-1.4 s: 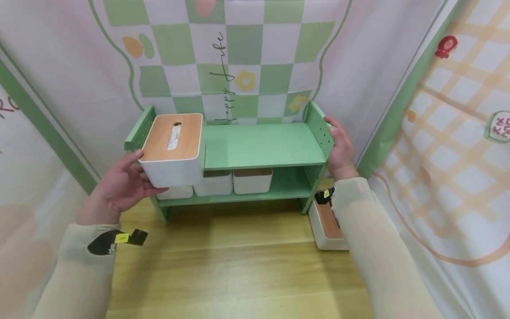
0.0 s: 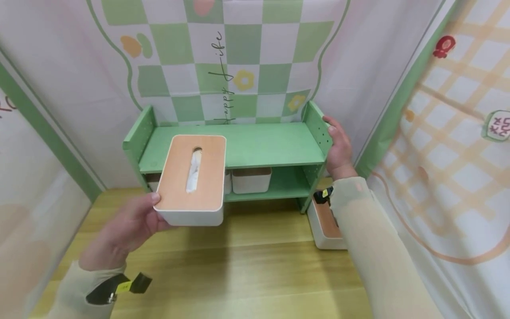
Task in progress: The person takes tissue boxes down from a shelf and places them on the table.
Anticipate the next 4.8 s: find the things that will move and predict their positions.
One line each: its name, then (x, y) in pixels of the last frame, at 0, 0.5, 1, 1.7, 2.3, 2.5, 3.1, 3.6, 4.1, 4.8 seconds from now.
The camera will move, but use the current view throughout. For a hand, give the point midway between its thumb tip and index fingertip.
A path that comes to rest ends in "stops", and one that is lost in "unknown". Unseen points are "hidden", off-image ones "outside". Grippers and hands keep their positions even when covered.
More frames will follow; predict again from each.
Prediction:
white tissue box with wooden lid: (193, 179) (208, 206) (224, 239) (224, 244) (224, 242) (225, 241) (223, 243) (222, 244) (224, 241) (240, 235)
left hand: (184, 193) (198, 220) (214, 252) (217, 253) (218, 255) (219, 256) (218, 258) (218, 261) (216, 247) (233, 239)

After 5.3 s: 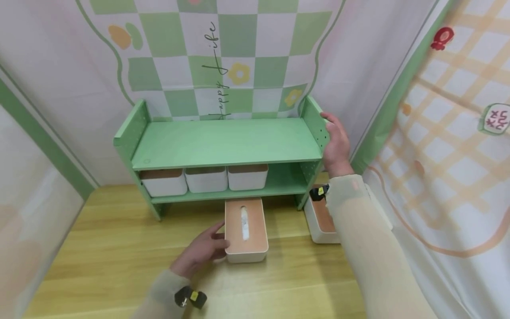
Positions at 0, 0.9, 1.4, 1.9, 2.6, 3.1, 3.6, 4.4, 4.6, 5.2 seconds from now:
white tissue box with wooden lid: (245, 229) (276, 228) (285, 227) (291, 227) stops
left hand: (239, 232) (269, 231) (279, 229) (285, 229) (283, 231) (244, 220) (168, 186) (137, 162) (138, 162) (202, 185)

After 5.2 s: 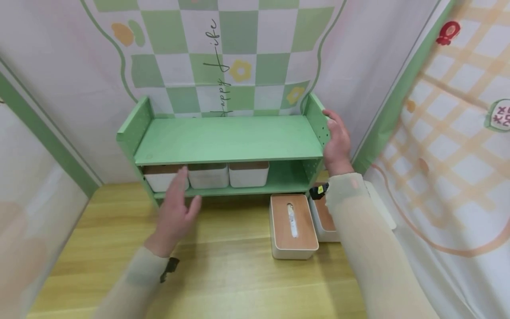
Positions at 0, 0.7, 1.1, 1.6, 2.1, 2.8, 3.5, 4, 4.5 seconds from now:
left hand: (202, 182) (257, 177) (269, 173) (268, 174) (268, 176) (274, 179) (272, 179) (242, 180) (246, 184)

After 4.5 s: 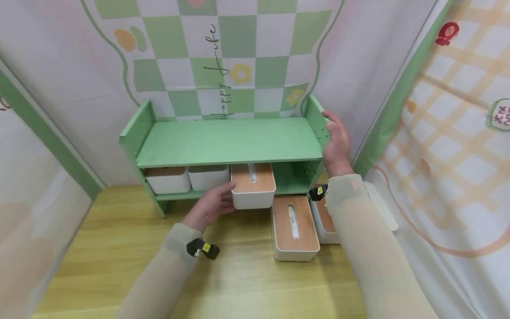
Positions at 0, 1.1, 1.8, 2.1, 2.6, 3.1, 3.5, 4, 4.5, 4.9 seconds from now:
white tissue box with wooden lid: (253, 184) (251, 189) (251, 193) (250, 197) (246, 213) (247, 233) (243, 235) (242, 235) (244, 231) (247, 229)
left hand: (246, 185) (244, 190) (245, 196) (244, 201) (241, 221) (241, 239) (238, 242) (238, 242) (237, 234) (240, 226)

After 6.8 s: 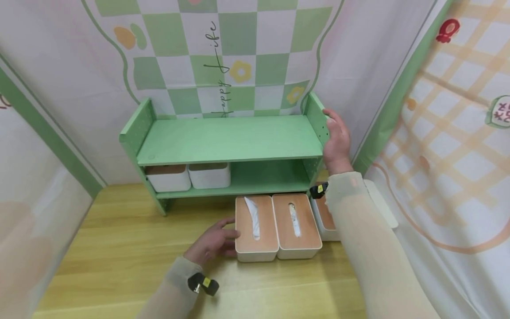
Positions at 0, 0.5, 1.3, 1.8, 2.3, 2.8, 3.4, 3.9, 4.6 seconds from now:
left hand: (249, 226) (249, 225) (249, 224) (238, 202) (234, 183) (237, 176) (237, 179) (239, 181) (238, 177)

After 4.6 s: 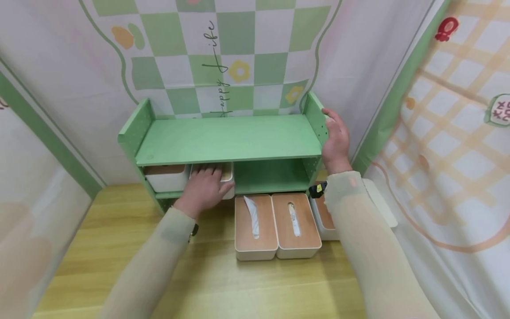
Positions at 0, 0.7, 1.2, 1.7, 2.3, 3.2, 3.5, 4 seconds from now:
left hand: (237, 177) (238, 179) (238, 180) (240, 184) (240, 187) (232, 185) (218, 181) (201, 184)

